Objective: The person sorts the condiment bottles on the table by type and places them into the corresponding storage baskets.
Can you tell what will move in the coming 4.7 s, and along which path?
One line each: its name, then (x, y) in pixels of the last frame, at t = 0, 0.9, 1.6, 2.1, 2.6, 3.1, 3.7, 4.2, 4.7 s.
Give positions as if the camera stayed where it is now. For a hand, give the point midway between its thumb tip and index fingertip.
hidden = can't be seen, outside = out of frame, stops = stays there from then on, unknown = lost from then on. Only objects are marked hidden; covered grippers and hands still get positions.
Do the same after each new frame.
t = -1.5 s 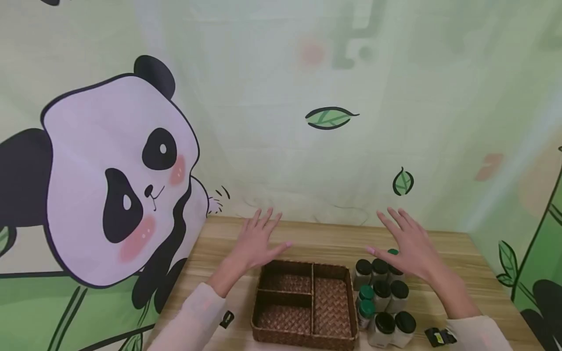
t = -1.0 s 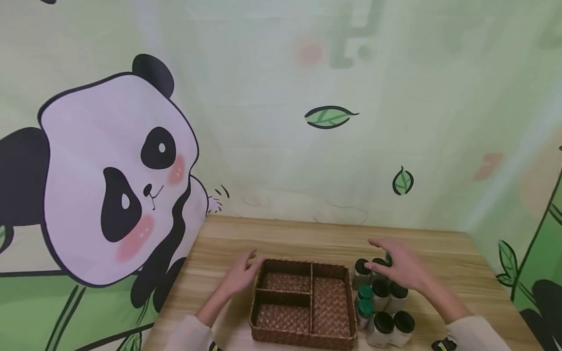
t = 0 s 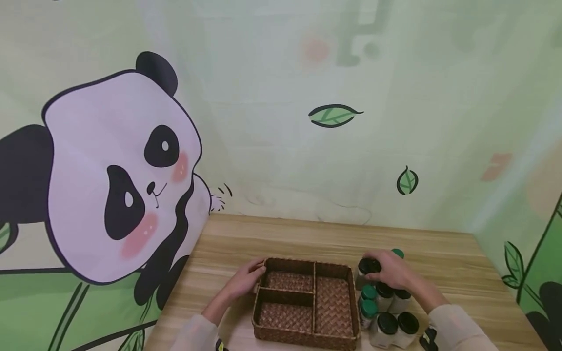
black-lidded glass spice jar: (364, 273) (370, 253) (353, 260) (340, 270) (328, 278) (324, 281) stops
right hand: (353, 260) (360, 240) (348, 246) (333, 256) (320, 264) (314, 268) (347, 243) (368, 252) (368, 259)

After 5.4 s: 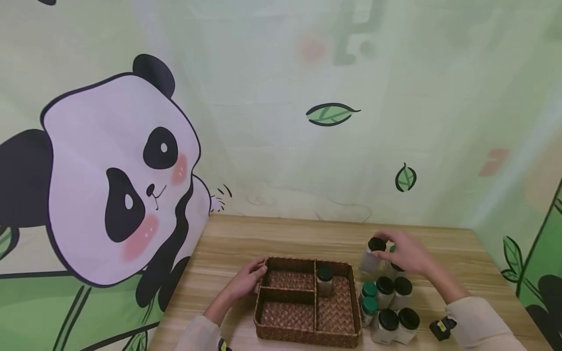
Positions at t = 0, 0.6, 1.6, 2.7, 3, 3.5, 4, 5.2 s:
black-lidded glass spice jar: (372, 254) (353, 267) (343, 282) stops
small green-capped spice bottle: (393, 252) (393, 252) (393, 252) (393, 256) (388, 254) (317, 257) (305, 276) (307, 279)
right hand: (362, 241) (345, 249) (331, 267) (379, 245) (375, 241) (311, 244) (296, 263) (354, 278)

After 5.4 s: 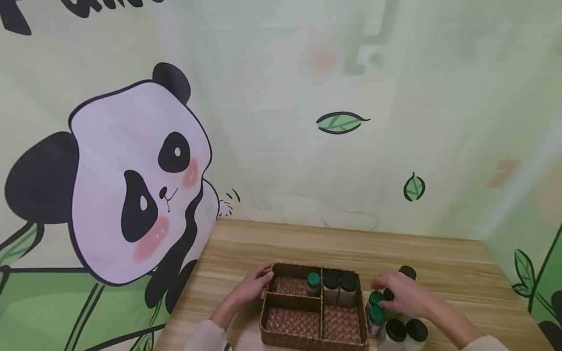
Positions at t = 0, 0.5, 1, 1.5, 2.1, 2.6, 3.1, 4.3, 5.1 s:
small green-capped spice bottle: (374, 300) (374, 296) (366, 273) (329, 269) (304, 267) (298, 275) (299, 280) stops
right hand: (363, 289) (361, 285) (355, 259) (323, 254) (298, 253) (292, 260) (292, 267) (339, 272) (361, 303)

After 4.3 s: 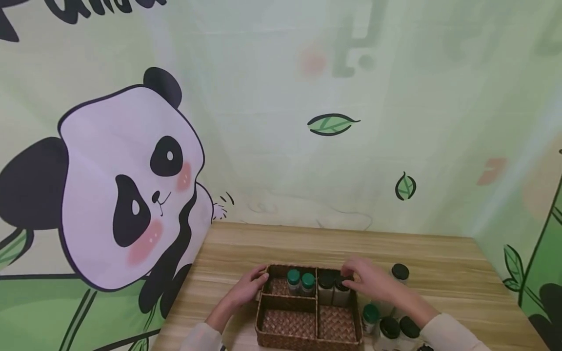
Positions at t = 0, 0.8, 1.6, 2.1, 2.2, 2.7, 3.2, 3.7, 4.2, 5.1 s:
small green-capped spice bottle: (370, 319) (370, 319) (370, 319) (367, 296) (364, 292) (315, 276) (280, 268) (279, 279) stops
right hand: (333, 272) (355, 302) (357, 304) (352, 282) (350, 276) (308, 261) (273, 255) (273, 265) stops

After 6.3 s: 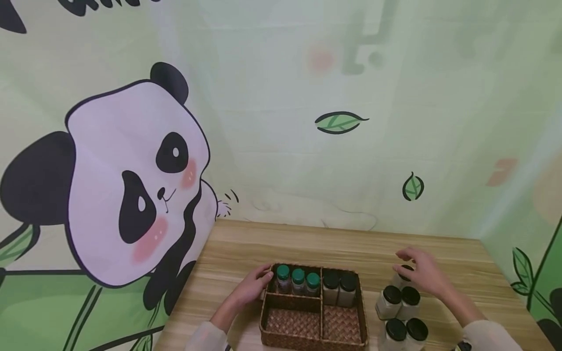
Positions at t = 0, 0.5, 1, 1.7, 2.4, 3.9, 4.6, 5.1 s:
black-lidded glass spice jar: (402, 278) (404, 277) (405, 274) (389, 263) (360, 277) (277, 311) stops
right hand: (381, 255) (390, 265) (390, 262) (379, 245) (351, 258) (271, 293) stops

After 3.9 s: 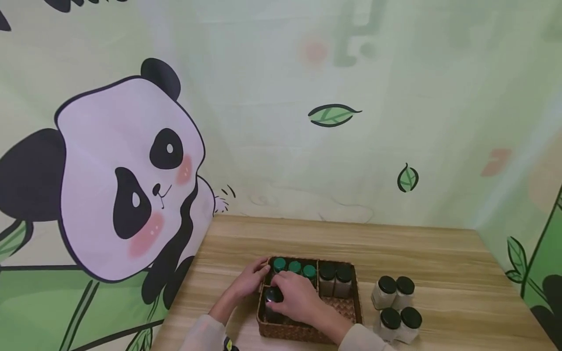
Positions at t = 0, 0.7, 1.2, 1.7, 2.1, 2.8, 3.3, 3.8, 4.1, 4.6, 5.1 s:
black-lidded jar of white seasoning: (384, 292) (384, 292) (384, 292) (384, 292) (384, 292) (384, 292) (382, 292) (375, 285) (359, 289) (329, 295) (326, 297)
right hand: (267, 286) (265, 287) (266, 289) (310, 278) (351, 271) (372, 278) (372, 276) (367, 269) (354, 272) (324, 279) (317, 282)

